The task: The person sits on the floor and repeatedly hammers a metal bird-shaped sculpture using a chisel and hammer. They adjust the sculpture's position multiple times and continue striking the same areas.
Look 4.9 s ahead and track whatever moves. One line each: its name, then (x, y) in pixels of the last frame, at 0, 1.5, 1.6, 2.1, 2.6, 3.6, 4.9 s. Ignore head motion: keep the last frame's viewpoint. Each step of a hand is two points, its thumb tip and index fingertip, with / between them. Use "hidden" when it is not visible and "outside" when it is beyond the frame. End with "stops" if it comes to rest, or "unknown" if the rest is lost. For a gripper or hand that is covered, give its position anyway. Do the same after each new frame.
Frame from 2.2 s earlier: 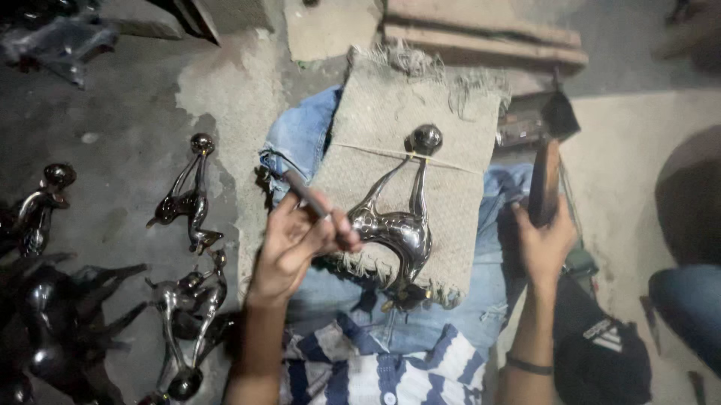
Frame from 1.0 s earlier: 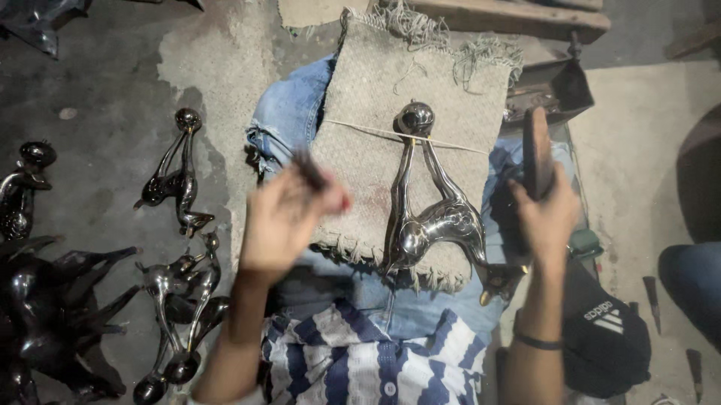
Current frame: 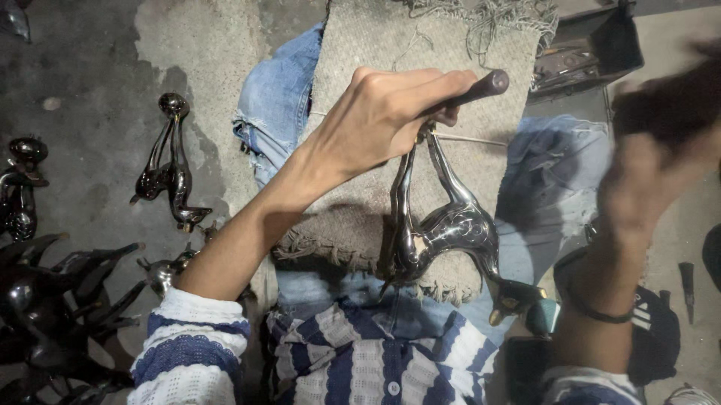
metal chisel with red band: (462, 97) (444, 100) (444, 101) (434, 104) (448, 92) (425, 108) (482, 98)
wooden hammering stick: (670, 107) (662, 69) (665, 80) (575, 81) (624, 48) (553, 82) (585, 134)
left hand: (444, 103)/(478, 80) (442, 114)/(455, 84) (442, 117)/(455, 90) (436, 116)/(444, 99) (429, 99)/(462, 75) (428, 119)/(441, 93) (429, 96)/(487, 85)
right hand: (624, 113)/(649, 87) (625, 105)/(661, 41) (631, 101)/(638, 51) (620, 93)/(608, 45) (663, 86)/(658, 40) (624, 95)/(600, 45) (553, 156)/(614, 88)

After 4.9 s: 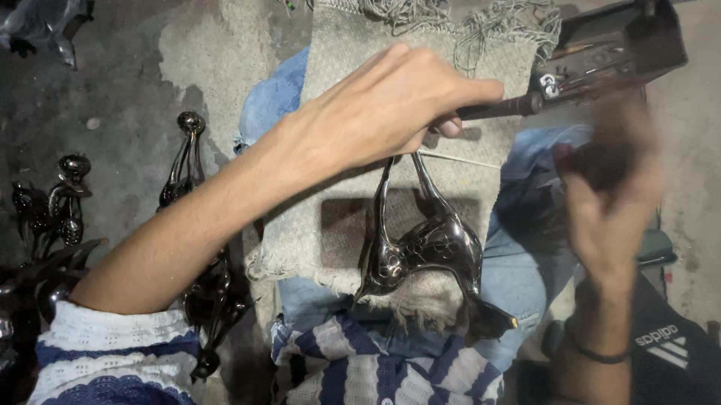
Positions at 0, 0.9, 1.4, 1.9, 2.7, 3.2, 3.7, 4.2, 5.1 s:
metal chisel with red band: (484, 110) (443, 126) (443, 137) (378, 65) (433, 124) (427, 115) (422, 107) (418, 108) (319, 140)
wooden hammering stick: (608, 146) (606, 123) (643, 151) (598, 168) (638, 141) (416, 161) (430, 118) (489, 86) (394, 177)
left hand: (428, 109)/(489, 97) (402, 121)/(439, 119) (418, 128)/(440, 126) (401, 78)/(406, 67) (436, 126)/(442, 108) (426, 133)/(435, 116) (423, 111)/(426, 92) (432, 110)/(434, 90) (406, 119)/(419, 110)
right hand: (573, 169)/(640, 95) (603, 161)/(630, 93) (611, 149)/(636, 120) (562, 201)/(616, 147) (646, 133)/(679, 83) (582, 119)/(567, 53) (595, 110)/(571, 41) (629, 99)/(611, 48) (556, 157)/(499, 81)

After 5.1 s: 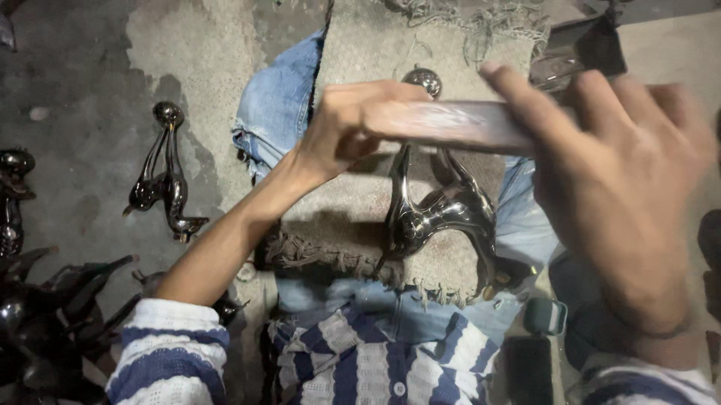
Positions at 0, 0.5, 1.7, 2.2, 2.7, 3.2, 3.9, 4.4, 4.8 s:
shiny metal animal sculpture on ball base: (453, 208) (453, 208) (397, 213) (412, 250) (386, 287) (393, 309) (396, 309) stops
metal chisel with red band: (324, 129) (267, 146) (305, 247) (329, 285) (331, 311) (334, 317) (342, 325) (341, 325) (348, 328)
wooden hammering stick: (484, 126) (523, 197) (496, 302) (496, 302) (496, 302) (496, 302) hidden hidden hidden
white string loop: (422, 128) (422, 128) (422, 128) (422, 128) (422, 128) (422, 128) (398, 160) (408, 160) (408, 160)
left hand: (402, 112)/(415, 104) (297, 154)/(287, 141) (323, 251)/(312, 237) (341, 279)/(330, 274) (393, 302)/(359, 301) (390, 301)/(352, 305) (407, 311)/(359, 312) (407, 307)/(357, 311) (403, 309)/(365, 310)
right hand: (550, 139)/(512, 68) (510, 214)/(557, 174) (437, 287)/(430, 278) (433, 328)/(418, 326) (407, 339)/(382, 311) (486, 159)/(499, 121) (462, 216)/(467, 201) (492, 219)/(499, 195) (524, 201)/(522, 190)

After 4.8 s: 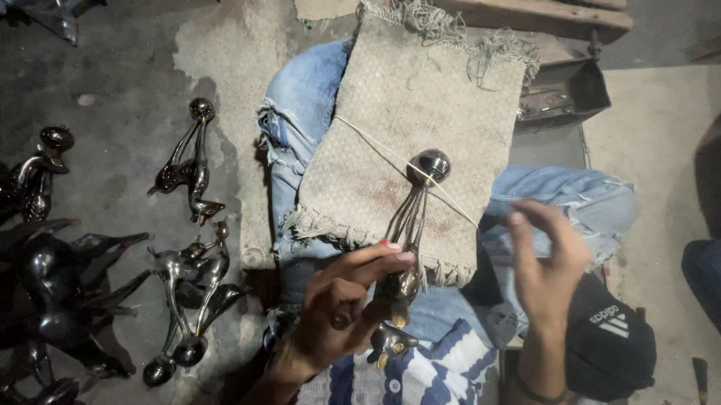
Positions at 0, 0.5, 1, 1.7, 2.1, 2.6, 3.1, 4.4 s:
shiny metal animal sculpture on ball base: (399, 276) (399, 267) (419, 268) (411, 269) (410, 285) stops
metal chisel with red band: (347, 308) (316, 201) (366, 140) (332, 161) (306, 135) (423, 118) (465, 134) (445, 127)
wooden hammering stick: hidden hidden hidden hidden hidden (507, 197) (588, 177) (640, 107)
white string loop: (412, 168) (406, 166) (406, 167) (407, 167) (426, 178) stops
left hand: (400, 296)/(365, 292) (368, 230)/(354, 190) (361, 157)/(357, 145) (360, 176)/(360, 141) (356, 149)/(332, 128) (441, 156)/(439, 121) (444, 144)/(471, 126) (428, 143)/(443, 126)
right hand: (516, 210)/(515, 200) (426, 234)/(417, 196) (425, 231)/(426, 218) (415, 239)/(410, 218) (507, 211)/(517, 190) (486, 220)/(510, 189) (540, 200)/(548, 175) (583, 133)/(590, 71)

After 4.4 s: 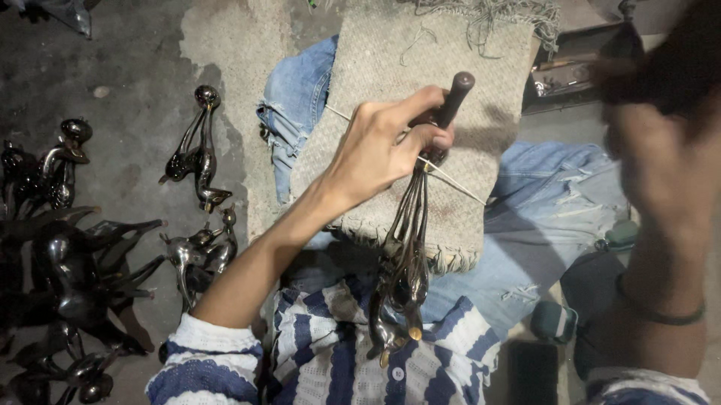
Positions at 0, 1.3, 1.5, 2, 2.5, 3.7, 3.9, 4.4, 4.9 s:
metal chisel with red band: (451, 107) (461, 109) (462, 106) (467, 104) (473, 96) (500, 133) (499, 134) (496, 146) (492, 130)
wooden hammering stick: (670, 73) (614, 41) (538, 42) (589, 40) (617, 178) (563, 172) (565, 182) (577, 186) (588, 197)
left hand: (432, 125)/(448, 106) (445, 127)/(462, 100) (446, 133)/(459, 102) (444, 127)/(467, 95) (461, 128)/(477, 87) (470, 143)/(526, 110) (464, 147)/(520, 116) (459, 159)/(513, 141) (472, 146)/(507, 127)
right hand: (606, 108)/(615, 35) (551, 77)/outside (547, 87)/(538, 22) (549, 89)/(561, 9) (549, 185)/(581, 169) (534, 191)/(597, 156) (530, 194)/(597, 151) (526, 193)/(589, 164) (530, 210)/(554, 195)

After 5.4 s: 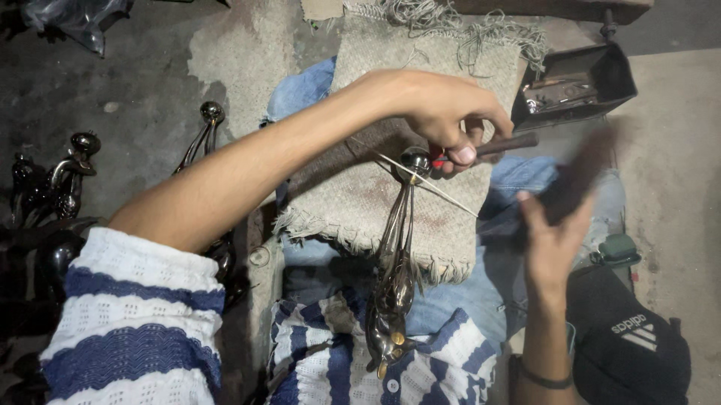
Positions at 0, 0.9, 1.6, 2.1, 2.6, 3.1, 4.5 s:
metal chisel with red band: (489, 149) (472, 113) (446, 121) (459, 104) (479, 118) (485, 129) (485, 125)
wooden hammering stick: (575, 186) (605, 92) (542, 62) (599, 194) (606, 111) (581, 123) (584, 125)
left hand: (466, 160)/(505, 142) (442, 128)/(476, 96) (428, 145)/(444, 119) (449, 132)/(463, 103) (465, 146)/(486, 102) (463, 147)/(495, 115) (463, 141)/(497, 111)
right hand: (525, 197)/(563, 176) (574, 126)/(601, 63) (558, 105)/(545, 15) (543, 197)/(565, 194) (565, 150)/(592, 136) (570, 171)/(609, 100) (553, 163)/(587, 111)

